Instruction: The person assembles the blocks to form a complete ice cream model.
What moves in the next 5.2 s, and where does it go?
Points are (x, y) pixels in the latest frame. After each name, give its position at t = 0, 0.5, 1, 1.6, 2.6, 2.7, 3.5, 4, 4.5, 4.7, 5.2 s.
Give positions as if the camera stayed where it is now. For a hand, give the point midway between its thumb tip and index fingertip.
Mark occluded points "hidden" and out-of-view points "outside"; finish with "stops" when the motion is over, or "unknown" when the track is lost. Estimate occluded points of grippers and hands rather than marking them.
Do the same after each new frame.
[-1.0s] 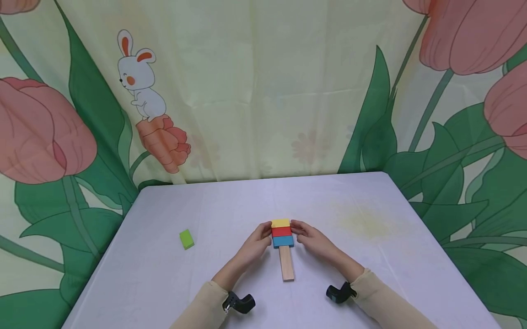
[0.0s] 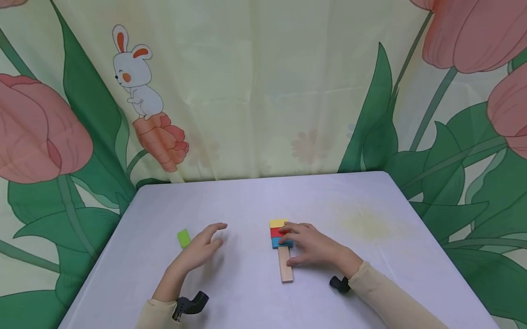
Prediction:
green rectangular block: (184, 239) (184, 239) (188, 239) (187, 233) (217, 228) (217, 228) (224, 220) (235, 217) (245, 216) (245, 216) (257, 216)
left hand: (227, 233) (198, 231) (194, 240) (199, 243) (221, 235) (218, 233) (219, 228) (230, 225) (239, 226) (239, 227) (251, 221)

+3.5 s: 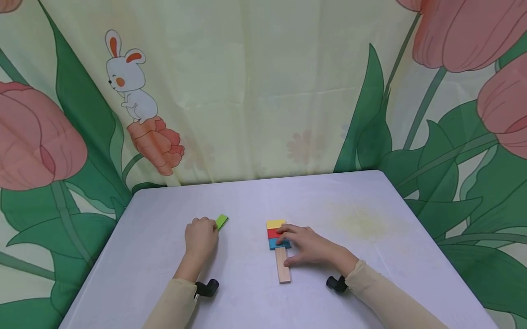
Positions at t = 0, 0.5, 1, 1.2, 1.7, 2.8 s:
green rectangular block: (221, 222) (232, 219) (241, 217) (242, 218) (253, 217) (274, 217)
left hand: (216, 231) (227, 227) (236, 228) (236, 229) (247, 223) (269, 222)

